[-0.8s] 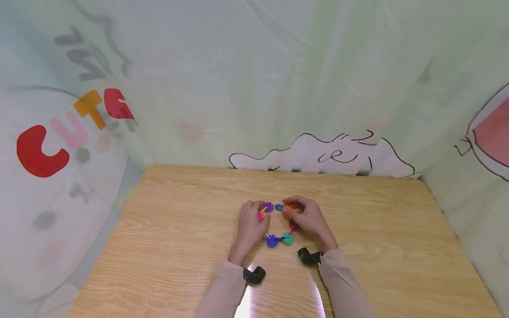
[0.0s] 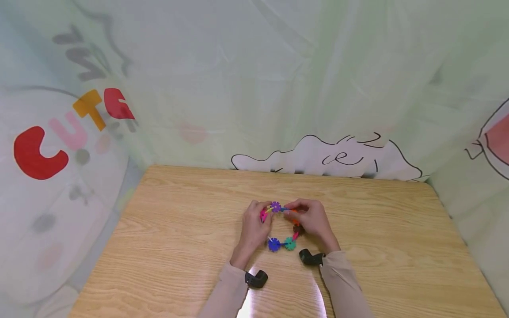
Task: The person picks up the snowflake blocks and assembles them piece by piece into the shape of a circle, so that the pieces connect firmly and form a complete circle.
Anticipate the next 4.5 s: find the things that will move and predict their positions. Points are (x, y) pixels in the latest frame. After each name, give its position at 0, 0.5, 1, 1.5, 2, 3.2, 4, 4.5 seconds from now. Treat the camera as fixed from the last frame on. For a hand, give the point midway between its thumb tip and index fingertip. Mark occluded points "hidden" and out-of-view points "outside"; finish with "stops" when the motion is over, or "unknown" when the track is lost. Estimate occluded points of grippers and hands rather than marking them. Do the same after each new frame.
left hand: (284, 208) (288, 199) (288, 198) (290, 201) (288, 211) (277, 227) (281, 225) (280, 222)
right hand: (297, 210) (300, 202) (304, 204) (301, 206) (297, 215) (307, 228) (308, 220) (309, 217)

